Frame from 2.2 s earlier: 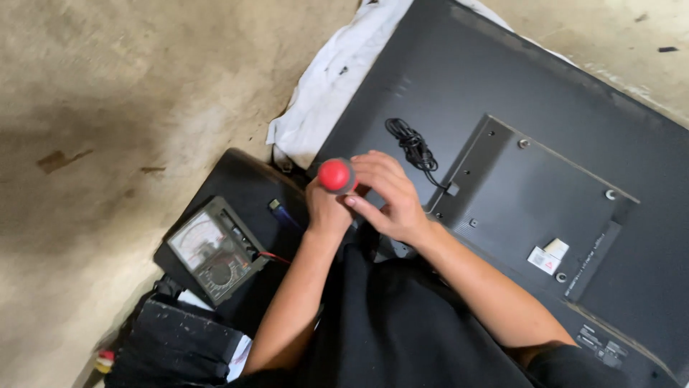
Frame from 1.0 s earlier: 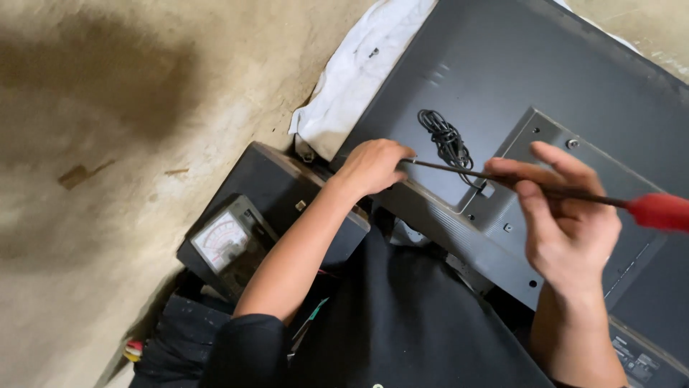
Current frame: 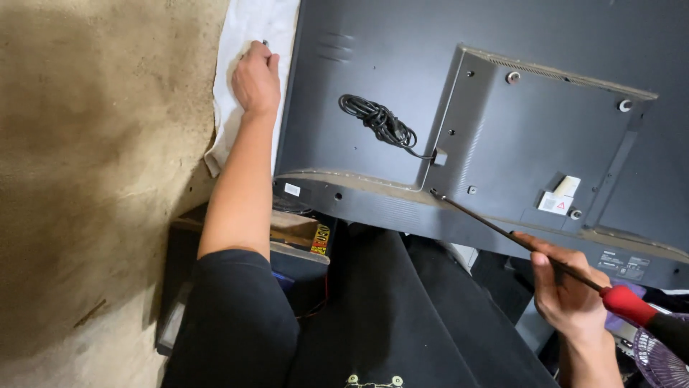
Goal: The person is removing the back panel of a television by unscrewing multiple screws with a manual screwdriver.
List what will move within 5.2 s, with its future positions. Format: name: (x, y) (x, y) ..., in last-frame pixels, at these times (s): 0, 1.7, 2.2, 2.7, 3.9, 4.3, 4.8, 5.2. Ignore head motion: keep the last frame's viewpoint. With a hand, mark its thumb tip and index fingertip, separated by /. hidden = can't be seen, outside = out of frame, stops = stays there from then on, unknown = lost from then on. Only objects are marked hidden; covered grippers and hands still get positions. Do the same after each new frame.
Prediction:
long screwdriver with red and black handle: (611, 295) hidden (593, 260) (524, 227) outside (669, 169) (638, 106) (662, 47)
left hand: (274, 59)/(267, 62) outside (555, 269)/(558, 218) (481, 219)/(482, 217) (401, 103)/(400, 102) (280, 44)/(277, 42) outside outside
right hand: (537, 254)/(535, 239) (577, 243)/(556, 228) (660, 341)/outside (521, 243)/(522, 221) (637, 211)/(628, 202) (603, 120)/(594, 122) (584, 81)/(583, 86) (589, 50)/(590, 67)

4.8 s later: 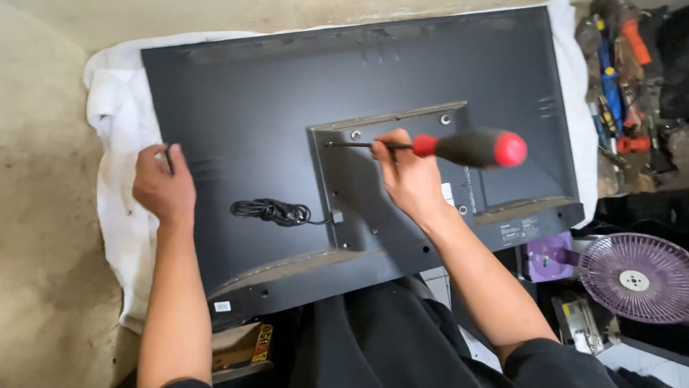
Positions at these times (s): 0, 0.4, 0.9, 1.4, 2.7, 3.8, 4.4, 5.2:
long screwdriver with red and black handle: (420, 145) (408, 107) (404, 120) (393, 139) hidden (357, 97) (359, 112) (355, 122)
left hand: (180, 148)/(169, 147) (323, 103)/(334, 81) (342, 99)/(369, 77) (496, 107)/(508, 140) (345, 92)/(352, 73) (342, 141)/(343, 142) (343, 131)/(340, 139) (347, 142)/(343, 139)
right hand: (377, 144)/(381, 145) (366, 125)/(378, 131) (370, 137)/(370, 139) (368, 143)/(355, 135) (399, 78)/(358, 27) (426, 111)/(374, 87) (407, 64)/(353, 121) (342, 139)/(337, 118)

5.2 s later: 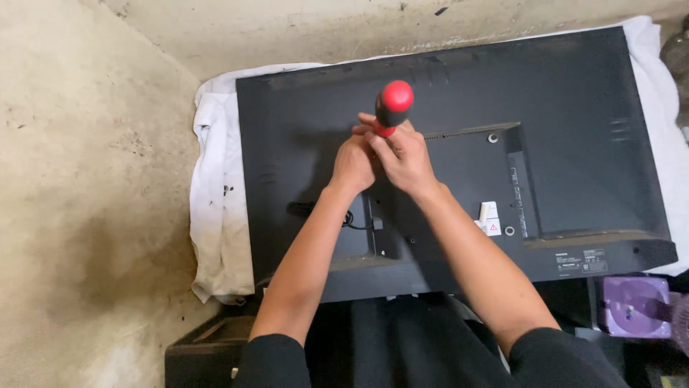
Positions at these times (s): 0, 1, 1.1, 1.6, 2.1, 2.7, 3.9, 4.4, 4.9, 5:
long screwdriver with red and black handle: (385, 125) (442, 121) (454, 124) (453, 142) (480, 147) (507, 203) (390, 182) (386, 192) (409, 183) (415, 181)
left hand: (380, 145)/(377, 141) (364, 169)/(362, 150) (365, 165)/(364, 151) (360, 169)/(360, 160) (365, 163)/(365, 157) (232, 188)/(229, 191) (394, 181)/(393, 157) (396, 194)/(387, 185) (397, 201)/(389, 197) (395, 201)/(387, 201)
right hand: (369, 136)/(366, 118) (391, 138)/(392, 106) (395, 139)/(396, 106) (406, 146)/(406, 129) (417, 150)/(418, 133) (449, 194)/(447, 201) (432, 190)/(422, 138) (375, 217)/(377, 192) (390, 199)/(390, 189) (393, 198)/(392, 187)

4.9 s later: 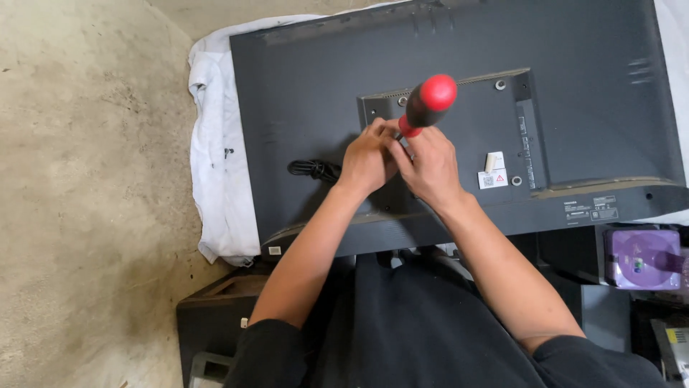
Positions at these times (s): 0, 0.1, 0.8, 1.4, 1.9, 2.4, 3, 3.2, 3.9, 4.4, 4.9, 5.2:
long screwdriver with red and black handle: (410, 125) (416, 123) (494, 109) (582, 75) (550, 77) (482, 57) (461, 15) (467, 15) (468, 5) outside outside outside
left hand: (398, 148)/(390, 145) (396, 149)/(388, 149) (369, 143)/(369, 140) (235, 144)/(233, 143) (241, 110)/(235, 105) (423, 85)/(427, 79) (428, 70)/(416, 66) (430, 71)/(423, 57) (428, 87)/(405, 73) (412, 109)/(403, 95) (411, 107)/(403, 98) (415, 102)/(406, 96)
right hand: (390, 140)/(390, 129) (393, 140)/(392, 128) (426, 124)/(425, 97) (502, 68)/(497, 68) (479, 72)/(474, 71) (433, 65)/(437, 59) (429, 29)/(432, 25) (437, 24)/(437, 1) (422, 30)/(425, 35) (430, 30)/(423, 3) (434, 31)/outside (446, 30)/outside

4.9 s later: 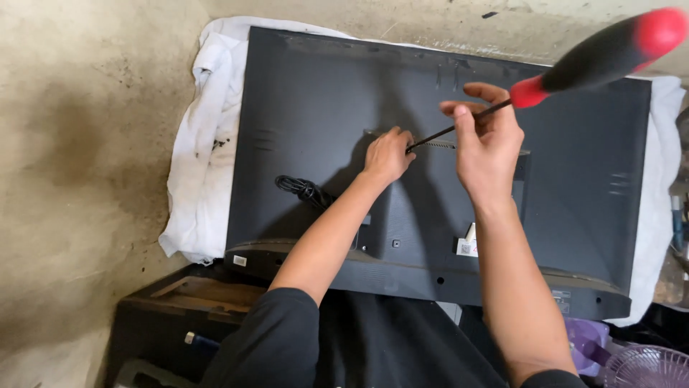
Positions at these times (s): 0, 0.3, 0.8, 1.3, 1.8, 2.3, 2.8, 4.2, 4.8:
long screwdriver with red and black handle: (523, 95) (540, 117) (506, 158) (588, 285) (608, 365) outside (522, 359) (545, 356) (545, 339)
bolt with round metal spacer: (408, 150) (409, 148) (312, 126) (232, 109) stops
left hand: (412, 157)/(408, 146) (417, 156)/(410, 147) (328, 123)/(325, 114) (223, 114)/(226, 108) (217, 107)/(212, 95) (284, 107)/(282, 93) (349, 244)/(342, 221) (572, 373)/(561, 336) (510, 319)/(495, 301)
right hand: (460, 121)/(464, 88) (473, 126)/(479, 93) (533, 165)/(519, 139) (536, 245)/(531, 244) (534, 316)/(531, 312) (537, 342)/(531, 339) (491, 331)/(483, 320) (640, 363)/(605, 314) (519, 363)/(504, 336)

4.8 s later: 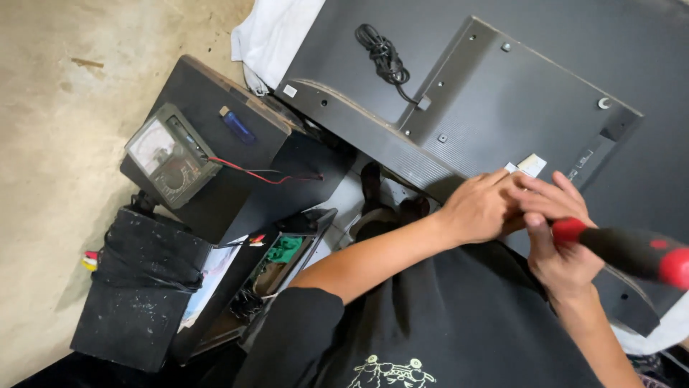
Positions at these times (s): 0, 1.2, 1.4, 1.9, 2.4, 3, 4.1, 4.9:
long screwdriver with red and black handle: (565, 231) (615, 232) outside (681, 268) (539, 262) (650, 310) outside outside
small dark screw: hidden hidden hidden hidden (500, 162) (478, 167) hidden hidden
left hand: (532, 216)/(524, 199) (448, 187)/(459, 167) (468, 189)/(476, 172) (468, 136)/(462, 140) (483, 132)/(484, 130) (470, 177)/(491, 168) outside outside
right hand: (529, 220)/(525, 200) (542, 213)/(543, 192) (587, 212)/(593, 194) (576, 215)/(586, 206) (515, 208)/(521, 195) (565, 221)/(582, 208) outside outside

